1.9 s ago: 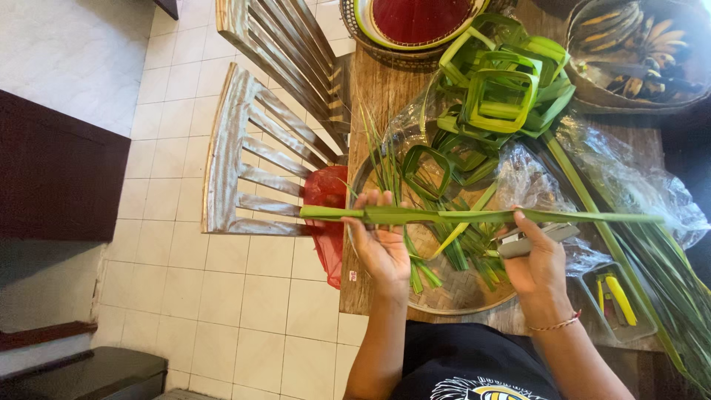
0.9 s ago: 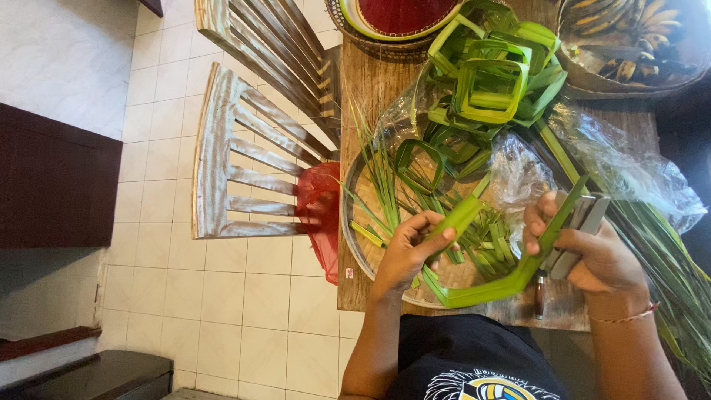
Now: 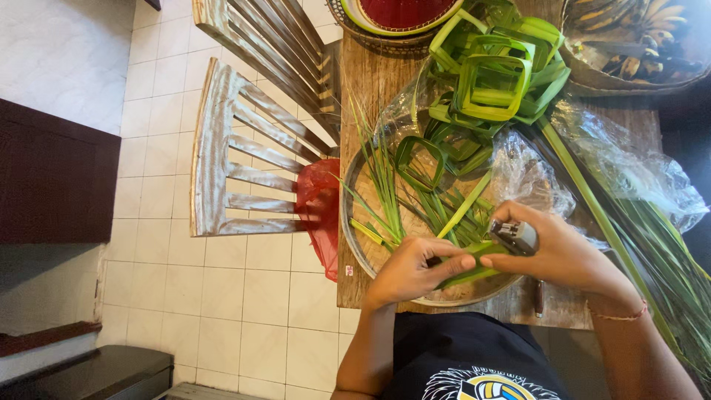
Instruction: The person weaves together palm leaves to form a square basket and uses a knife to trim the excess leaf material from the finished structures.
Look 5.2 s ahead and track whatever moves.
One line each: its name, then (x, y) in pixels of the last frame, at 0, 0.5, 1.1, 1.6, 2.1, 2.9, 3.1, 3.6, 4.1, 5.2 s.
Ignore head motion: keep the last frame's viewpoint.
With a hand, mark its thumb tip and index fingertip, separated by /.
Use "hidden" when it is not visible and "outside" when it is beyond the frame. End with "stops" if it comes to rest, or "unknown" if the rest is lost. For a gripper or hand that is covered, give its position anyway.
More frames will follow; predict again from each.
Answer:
green palm leaf strip: (471, 267) (481, 252) (444, 206) (458, 204) (441, 175) (468, 169) (454, 170) (476, 188) (461, 163) (459, 186)
gray stapler: (515, 236) (527, 224) (492, 232) (503, 232) (519, 235) (534, 228) (519, 222) (485, 250) (554, 212) (522, 233)
left hand: (473, 278)/(474, 261) (477, 262)/(476, 260) (461, 223)/(457, 221) (469, 235)/(461, 231) (454, 219)/(455, 210) (478, 244)/(473, 221) (461, 238)/(454, 214) (465, 255)/(459, 231) (406, 206)/(416, 192) (477, 235)/(481, 230)
right hand: (486, 264)/(494, 235) (490, 223)/(496, 216) (478, 239)/(486, 214) (482, 245)/(483, 216) (510, 203)/(499, 201) (489, 231)/(491, 208) (500, 233)/(505, 210) (484, 272)/(467, 234) (535, 200)/(526, 174) (497, 228)/(490, 214)

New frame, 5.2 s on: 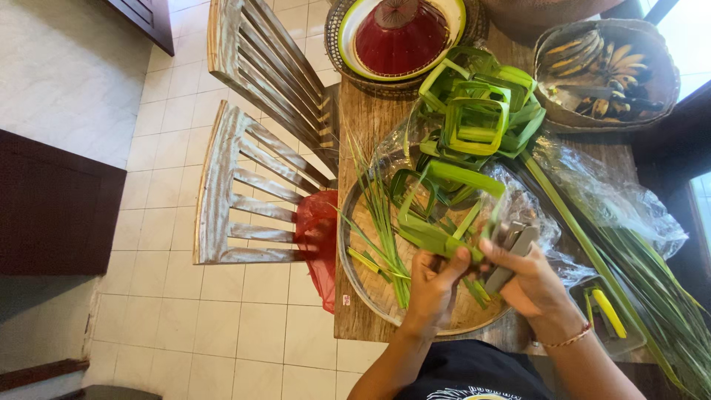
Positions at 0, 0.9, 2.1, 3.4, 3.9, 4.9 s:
green palm leaf strip: (450, 209) (465, 208) (454, 199) (459, 203) (461, 199) (448, 200)
gray stapler: (510, 253) (480, 267) (518, 242) (553, 220) (523, 246) (498, 246)
left hand: (467, 254)/(471, 250) (456, 267)/(445, 248) (470, 249)/(462, 236) (426, 237)/(429, 226) (465, 250)/(466, 236) (456, 255)/(448, 240)
right hand: (486, 248)/(480, 235) (474, 295)/(464, 245) (488, 227)/(492, 223) (526, 233)/(518, 205) (497, 233)/(493, 231) (486, 263)/(492, 217)

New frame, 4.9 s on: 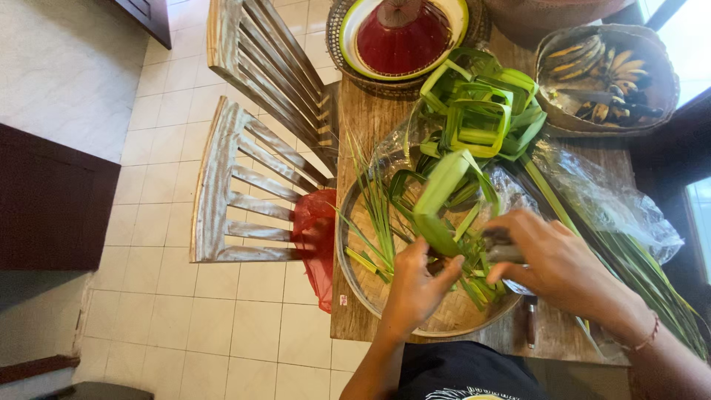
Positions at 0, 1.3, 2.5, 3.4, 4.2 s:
green palm leaf strip: (455, 202) (485, 109) (478, 128) stops
yellow-green palm leaf strip: (467, 222) (467, 222) (496, 226) (479, 308) (477, 305)
gray stapler: (502, 249) (525, 131) (528, 242) (555, 262) (561, 256)
left hand: (459, 257)/(451, 241) (445, 212)/(445, 204) (397, 226)/(352, 217) (360, 218)/(384, 213) (415, 257)/(421, 260)
right hand: (490, 266)/(497, 220) (515, 135)/(529, 124) (512, 227)/(508, 216) (548, 249)/(537, 238) (532, 270)/(529, 267)

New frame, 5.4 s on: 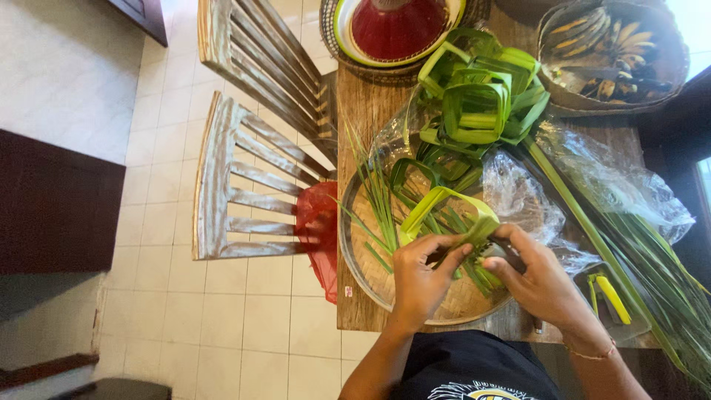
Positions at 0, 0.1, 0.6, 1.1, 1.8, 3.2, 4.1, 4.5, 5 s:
yellow-green palm leaf strip: (447, 217) (449, 217) (460, 224) (458, 199) (472, 190) (473, 196) (452, 210) (460, 205) (470, 209)
gray stapler: (499, 253) (502, 252) (497, 255) (507, 256) (511, 252) (526, 243) (512, 248) (522, 250) (493, 271)
left hand: (469, 246)/(464, 238) (470, 248)/(465, 240) (476, 265)/(466, 245) (467, 247)/(466, 233) (458, 250)/(442, 224) (438, 236)/(453, 222) (482, 263)/(475, 258) (472, 255)/(461, 240) (470, 268)/(447, 237)
right hand: (486, 260)/(491, 239) (482, 260)/(489, 245) (480, 262)/(480, 239) (494, 240)/(475, 226) (496, 265)/(503, 221) (506, 236)/(503, 219) (495, 242)/(489, 236) (495, 243)/(490, 233) (493, 302)/(474, 244)

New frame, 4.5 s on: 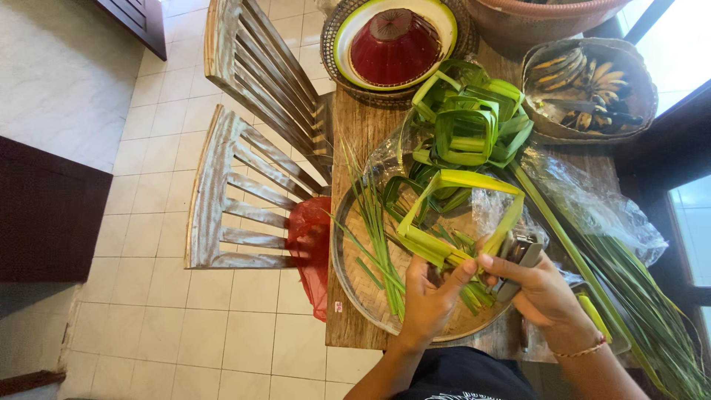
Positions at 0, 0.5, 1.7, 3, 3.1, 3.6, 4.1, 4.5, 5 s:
yellow-green palm leaf strip: (460, 219) (472, 221) (459, 218) (478, 221) (480, 220) (467, 207) (456, 218) (449, 216) (442, 205)
gray stapler: (518, 264) (492, 282) (505, 260) (480, 277) (487, 276) (530, 250) (510, 252) (506, 254) (515, 245)
left hand: (472, 266)/(461, 252) (470, 278)/(449, 247) (465, 278)/(452, 245) (461, 278)/(449, 255) (459, 275)/(450, 250) (415, 233)/(433, 224) (466, 249)/(470, 246) (466, 255)/(467, 249) (467, 252)/(458, 243)
right hand: (492, 257)/(487, 248) (491, 312)/(474, 255) (476, 268)/(488, 239) (476, 295)/(472, 260) (481, 300)/(478, 265) (508, 244)/(500, 228) (491, 239)/(492, 235) (476, 248)/(478, 244) (489, 241)/(484, 237)

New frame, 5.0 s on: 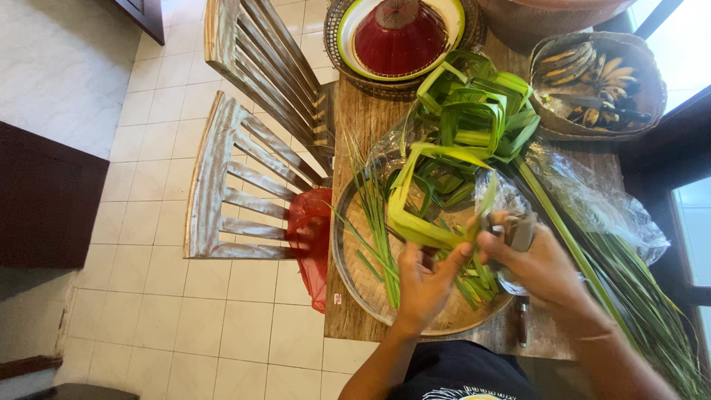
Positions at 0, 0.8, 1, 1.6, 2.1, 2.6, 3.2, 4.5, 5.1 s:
yellow-green palm leaf strip: (442, 198) (478, 200) (455, 195) (466, 197) (451, 191) (479, 205) (432, 197) (397, 191) (397, 191)
gray stapler: (515, 239) (482, 258) (528, 227) (530, 236) (518, 228) (474, 255) (503, 205) (484, 235) (561, 298)
left hand: (467, 246)/(458, 237) (460, 258)/(447, 240) (436, 241)/(432, 220) (475, 246)/(476, 235) (466, 244)/(459, 226) (454, 247)/(439, 214) (422, 233)/(425, 223) (451, 236)/(450, 220) (519, 310)/(517, 298)
right hand: (489, 235)/(484, 231) (482, 275)/(475, 245) (494, 253)/(492, 215) (498, 232)/(499, 225) (481, 234)/(480, 225) (477, 271)/(456, 225) (496, 206)/(497, 198) (469, 234)/(493, 224) (549, 304)/(568, 296)

